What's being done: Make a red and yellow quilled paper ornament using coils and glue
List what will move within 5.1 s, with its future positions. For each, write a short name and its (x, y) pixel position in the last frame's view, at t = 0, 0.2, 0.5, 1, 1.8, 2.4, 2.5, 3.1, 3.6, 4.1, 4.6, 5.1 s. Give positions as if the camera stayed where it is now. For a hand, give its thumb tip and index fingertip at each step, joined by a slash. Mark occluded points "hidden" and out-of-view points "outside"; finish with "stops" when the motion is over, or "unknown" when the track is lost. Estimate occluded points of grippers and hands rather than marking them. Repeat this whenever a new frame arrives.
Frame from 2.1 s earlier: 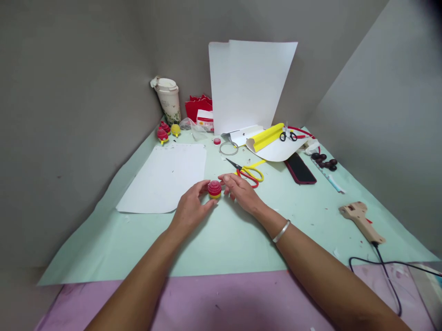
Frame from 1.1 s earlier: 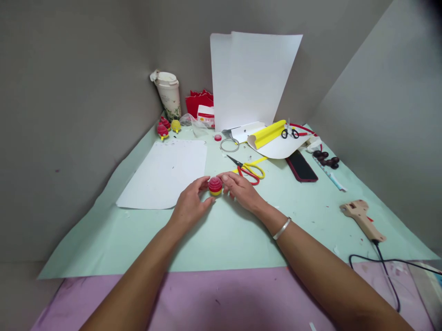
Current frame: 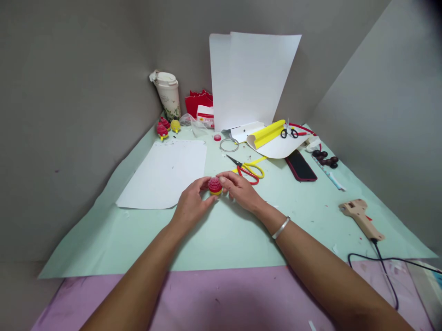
right hand: (220, 179)/(216, 179) (219, 180)/(216, 179) (214, 189)/(214, 180) (216, 187)/(215, 181) (215, 191)/(213, 181) (215, 191)/(214, 181) (215, 191)/(214, 181) (214, 191)/(218, 182) (211, 192)/(215, 178) (217, 188)/(215, 180) (215, 190)/(215, 179) (222, 178)/(216, 179)

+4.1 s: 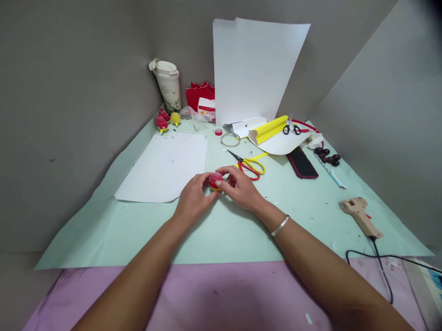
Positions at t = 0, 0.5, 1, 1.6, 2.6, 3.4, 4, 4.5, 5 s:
red quilled paper dome: (215, 180) (216, 180) (215, 179) (215, 179) (215, 182) (212, 150) (204, 152) (197, 147) (194, 170)
yellow quilled paper dome: (215, 189) (215, 189) (215, 188) (217, 187) (217, 190) (212, 157) (211, 154) stops
left hand: (218, 189)/(217, 177) (218, 188)/(217, 178) (218, 189)/(215, 176) (218, 187)/(214, 175) (219, 190)/(216, 177) (217, 157)/(212, 147) (213, 157)/(209, 145) (212, 148)/(203, 140) (209, 171)/(197, 163)
right hand: (217, 182)/(215, 174) (215, 184)/(215, 174) (223, 173)/(217, 173) (221, 192)/(215, 172) (227, 190)/(214, 172) (228, 184)/(218, 176) (228, 184)/(218, 176) (226, 182)/(218, 176) (219, 164)/(219, 161)

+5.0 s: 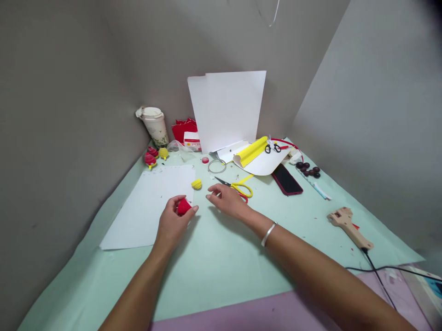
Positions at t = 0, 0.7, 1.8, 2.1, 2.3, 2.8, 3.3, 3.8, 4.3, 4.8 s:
red quilled paper dome: (184, 207) (185, 202) (199, 213) (205, 210) (206, 213) (205, 215) (205, 216) (196, 209) (194, 210) (199, 210)
yellow quilled paper dome: (197, 185) (206, 179) (207, 206) (212, 204) (213, 206) (210, 208) (212, 209) (214, 203) (205, 212) (207, 213)
left hand: (197, 205)/(187, 198) (188, 204)/(188, 198) (206, 216)/(201, 207) (207, 219)/(202, 205) (207, 219)/(204, 209) (207, 219)/(203, 210) (208, 219)/(205, 211) (200, 215)/(197, 204) (199, 214)/(197, 202) (204, 217)/(201, 201)
right hand: (207, 196)/(207, 192) (202, 184)/(204, 175) (203, 216)/(199, 204) (209, 213)/(204, 198) (211, 215)/(207, 202) (209, 219)/(204, 201) (208, 220)/(204, 208) (210, 215)/(208, 201) (203, 223)/(203, 209) (203, 222)/(203, 210)

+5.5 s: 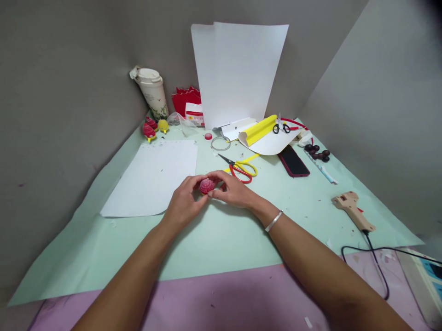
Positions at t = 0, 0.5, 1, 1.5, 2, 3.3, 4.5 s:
right hand: (209, 194)/(205, 178) (209, 193)/(205, 180) (208, 195)/(204, 178) (208, 192)/(205, 176) (210, 183)/(205, 177) (214, 186)/(210, 188) (209, 197)/(202, 175)

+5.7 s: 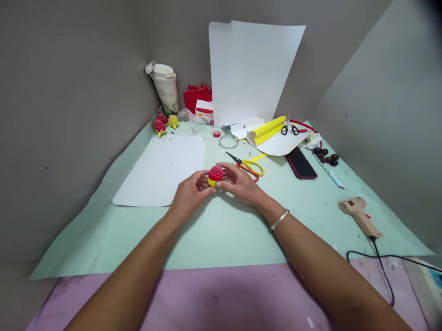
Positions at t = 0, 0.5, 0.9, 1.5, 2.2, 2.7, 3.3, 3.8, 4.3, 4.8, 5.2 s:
yellow quilled paper dome: (213, 183) (213, 181) (212, 181) (211, 180) (211, 181) (209, 179) (210, 176) (205, 173) (216, 181) (212, 176) (208, 180)
left hand: (216, 189)/(213, 174) (216, 187)/(213, 172) (217, 186)/(212, 172) (216, 186)/(209, 174) (214, 184)/(208, 176) (214, 182)/(207, 174) (214, 183)/(209, 176) (206, 178)/(205, 169) (209, 183)/(216, 173) (213, 179)/(210, 175) (210, 177)/(210, 178)
right hand: (216, 185)/(215, 166) (217, 183)/(216, 164) (217, 182)/(217, 165) (215, 181)/(215, 163) (210, 187)/(211, 165) (210, 185)/(212, 160) (214, 184)/(213, 167) (223, 180)/(219, 166) (219, 180)/(215, 177) (216, 182)/(212, 171) (213, 189)/(207, 170)

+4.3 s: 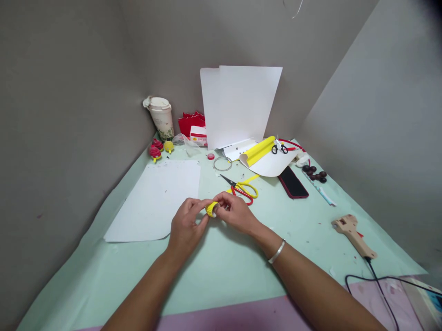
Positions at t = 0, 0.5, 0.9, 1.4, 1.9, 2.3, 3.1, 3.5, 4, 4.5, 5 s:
left hand: (206, 213)/(212, 202) (210, 209)/(207, 204) (206, 207)/(206, 207) (206, 210)/(206, 212) (200, 206)/(201, 203) (209, 217)/(208, 205) (206, 218)/(209, 208) (211, 219)/(208, 204) (212, 218)/(208, 201) (211, 219)/(208, 204) (212, 221)/(209, 205)
right hand: (215, 209)/(212, 205) (212, 212)/(209, 200) (211, 219)/(204, 200) (211, 218)/(202, 209) (209, 218)/(208, 203) (207, 221)/(205, 203) (209, 220)/(203, 214) (211, 215)/(207, 211) (215, 208)/(213, 213) (213, 212)/(210, 213) (214, 216)/(213, 218)

